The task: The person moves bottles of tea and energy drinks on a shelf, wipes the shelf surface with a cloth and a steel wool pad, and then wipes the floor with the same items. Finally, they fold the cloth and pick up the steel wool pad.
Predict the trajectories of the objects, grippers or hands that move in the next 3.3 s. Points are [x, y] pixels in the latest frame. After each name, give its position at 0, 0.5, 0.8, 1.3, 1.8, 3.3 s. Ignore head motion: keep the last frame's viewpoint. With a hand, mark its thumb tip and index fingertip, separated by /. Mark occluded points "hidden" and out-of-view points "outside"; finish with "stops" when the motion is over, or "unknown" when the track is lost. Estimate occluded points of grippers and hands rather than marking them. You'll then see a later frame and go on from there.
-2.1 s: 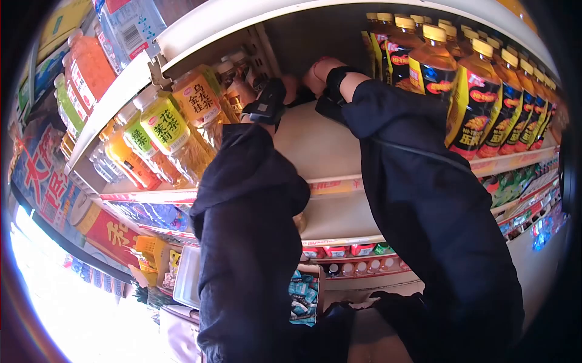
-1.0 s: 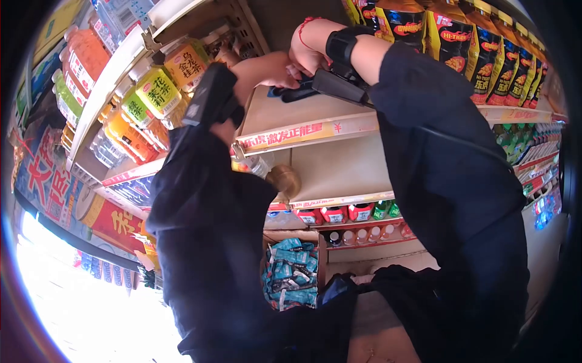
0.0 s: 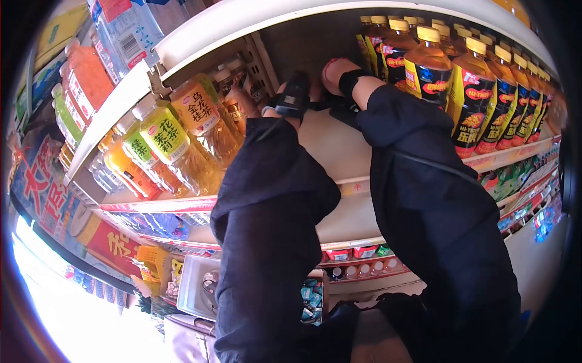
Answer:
dark blue cloth: [318, 104] [306, 165] [312, 158] [325, 145] [376, 227] hidden
left hand: [321, 105]/[315, 104] [300, 168]/[297, 150] [282, 151]/[283, 132] [285, 172]/[275, 149] [354, 228]/[351, 217] [363, 200]/[364, 193]
right hand: [332, 87]/[330, 84] [325, 152]/[313, 145] [326, 146]/[327, 134] [382, 132]/[380, 118] [396, 213]/[398, 205] [374, 185]/[370, 178]

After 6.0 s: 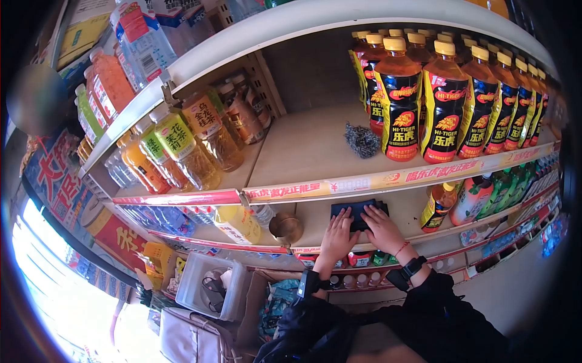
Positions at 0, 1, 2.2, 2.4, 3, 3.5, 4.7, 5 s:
dark blue cloth: [358, 213] hidden [343, 210] [343, 225] [331, 216] hidden [343, 207] [354, 226]
left hand: [358, 232]/[351, 219] [350, 200]/[344, 186] [352, 229]/[335, 210] [355, 248]/[336, 226] [346, 218]/[329, 204] [351, 207]/[343, 196] [360, 219]/[338, 206] [374, 243]/[350, 228]

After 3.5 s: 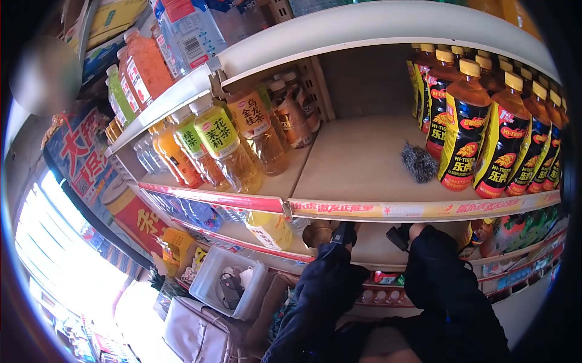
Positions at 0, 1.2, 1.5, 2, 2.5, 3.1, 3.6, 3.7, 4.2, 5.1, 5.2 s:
dark blue cloth: hidden [380, 224] [389, 246] stops
steel wool pad: [418, 162] [418, 162] [418, 162] [418, 162] [390, 164] [358, 167] [370, 186] [368, 183] [368, 174] [374, 180] [369, 178]
left hand: [387, 224]/[380, 212] [395, 238]/[375, 222] [406, 266]/[384, 246] [391, 188]/[395, 173] [399, 172]/[398, 154] [351, 170]/[348, 158] [349, 191]/[349, 177] [349, 191]/[349, 178] [349, 180]/[351, 170] [353, 187]/[355, 174] [352, 186]/[351, 169]
right hand: [377, 217]/[377, 202] [385, 242]/[384, 222] [394, 271]/[394, 248] [436, 206]/[433, 193] [407, 178]/[403, 167] [363, 169]/[353, 161] [373, 191]/[359, 183] [372, 189]/[358, 182] [367, 178]/[355, 172] [375, 183]/[362, 176] [369, 173]/[358, 158]

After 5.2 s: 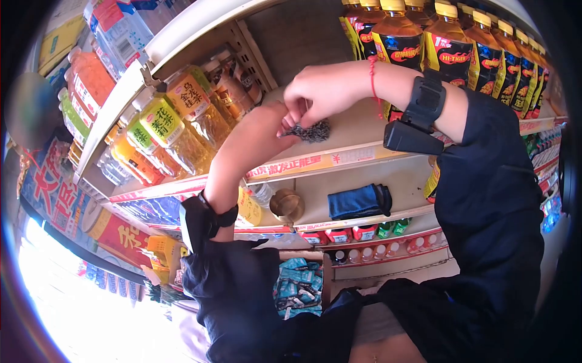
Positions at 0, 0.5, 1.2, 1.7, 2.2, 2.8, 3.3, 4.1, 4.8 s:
steel wool pad: [311, 131] [296, 131] [287, 132] [283, 135] [282, 125] [284, 135] [312, 127] [268, 141] [299, 131]
left hand: [296, 142]/[292, 126] [291, 143]/[283, 123] [282, 155]/[271, 142] [282, 168]/[275, 160] unknown
right hand: [309, 125]/[296, 113] [314, 139]/[300, 118] [308, 137]/[295, 124] [302, 141]/[291, 126] [300, 131]/[293, 120] [301, 139]/[297, 128] [330, 131]/[323, 122] [290, 147]/[283, 136] [316, 137]/[310, 127]

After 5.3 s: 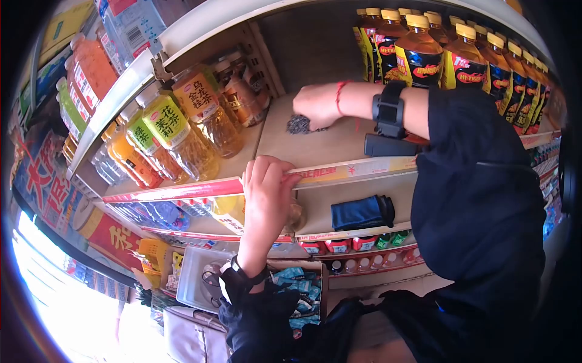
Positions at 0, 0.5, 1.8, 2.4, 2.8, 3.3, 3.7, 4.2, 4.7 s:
dark blue cloth: [362, 213] [362, 213] [362, 213] [366, 212] [367, 222] [323, 166] [314, 145] [313, 129] [311, 139]
steel wool pad: [301, 124] [307, 140] [316, 124] [384, 196] [369, 246] [340, 312] stops
left hand: [295, 179]/[290, 171] [294, 177]/[288, 171] [294, 186]/[294, 172] [344, 216]/[344, 202] [357, 228]/[360, 212] [258, 156]/[253, 130] [283, 146]/[279, 127] [285, 138]/[292, 120] [287, 155]/[295, 137]
right hand: [312, 133]/[307, 122] [319, 146]/[312, 135] [355, 134]/[340, 116] [401, 201]/[399, 194] [381, 224]/[377, 193] [353, 148]/[352, 124] [334, 136]/[324, 131] [322, 134]/[308, 123] [337, 138]/[319, 129]

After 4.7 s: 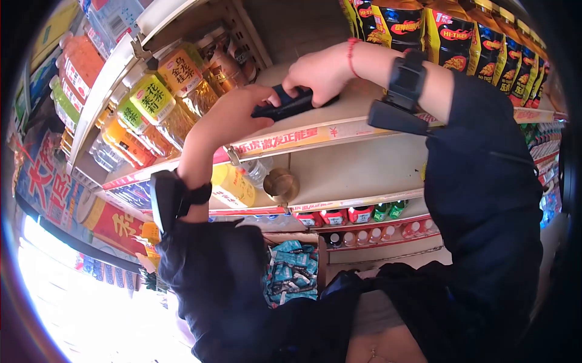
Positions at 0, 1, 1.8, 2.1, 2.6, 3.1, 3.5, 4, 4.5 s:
dark blue cloth: [291, 103] [293, 87] [299, 101] [341, 218] [374, 260] [407, 283] [407, 292] [382, 284] [369, 279]
left hand: [269, 121]/[276, 102] [272, 102]/[277, 94] [270, 100]/[256, 88] [309, 214]/[294, 195] [361, 260]/[353, 252] [403, 288]/[395, 283] [408, 304]/[403, 293] [355, 306]/[354, 304] [335, 292]/[331, 289]
right hand: [320, 102]/[301, 94] [315, 85]/[300, 80] [329, 88]/[316, 70] [394, 199]/[376, 187] [388, 252]/[388, 243] [414, 283]/[411, 272] [405, 295]/[404, 282] [382, 282]/[380, 275] [368, 278]/[363, 277]

